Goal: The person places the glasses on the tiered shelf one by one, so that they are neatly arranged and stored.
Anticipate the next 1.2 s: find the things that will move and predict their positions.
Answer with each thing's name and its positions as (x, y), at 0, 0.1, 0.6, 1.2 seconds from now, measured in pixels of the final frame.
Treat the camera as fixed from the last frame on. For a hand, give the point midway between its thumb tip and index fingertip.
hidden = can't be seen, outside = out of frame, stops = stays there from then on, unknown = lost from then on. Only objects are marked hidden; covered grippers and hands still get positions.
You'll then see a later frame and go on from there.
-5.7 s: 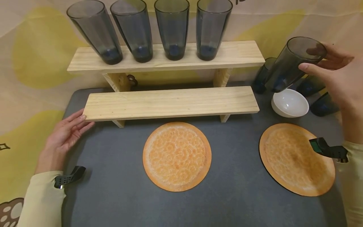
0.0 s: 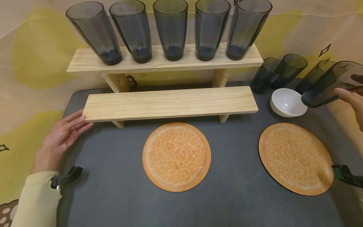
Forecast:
smoky blue tall glass: hidden hidden (302, 84) (252, 83)

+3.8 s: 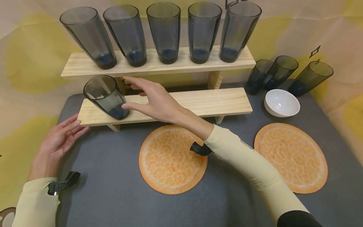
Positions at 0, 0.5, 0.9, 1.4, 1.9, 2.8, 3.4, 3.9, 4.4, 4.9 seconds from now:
smoky blue tall glass: (310, 78) (310, 78) (310, 78) (310, 78) (310, 78) (307, 79) (313, 77) (314, 64) (288, 68) hidden
right hand: (121, 92) (166, 77) (225, 47) (300, 25) (331, 43) (317, 70) (325, 67) (334, 54) (307, 57) unknown

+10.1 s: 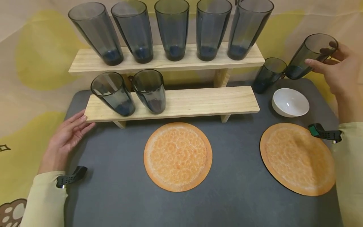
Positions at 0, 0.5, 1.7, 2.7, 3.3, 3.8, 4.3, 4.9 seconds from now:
smoky blue tall glass: (310, 57) (311, 53) (221, 82) (187, 90) stops
right hand: (311, 54) (316, 51) (225, 78) (190, 84) (251, 49) (277, 53) (273, 68) (275, 68)

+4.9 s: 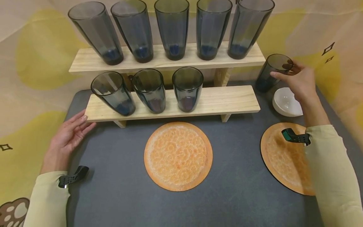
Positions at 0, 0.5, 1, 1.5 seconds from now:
smoky blue tall glass: (273, 73) (282, 70) (265, 76) hidden
right hand: (276, 67) (286, 64) (271, 72) unknown

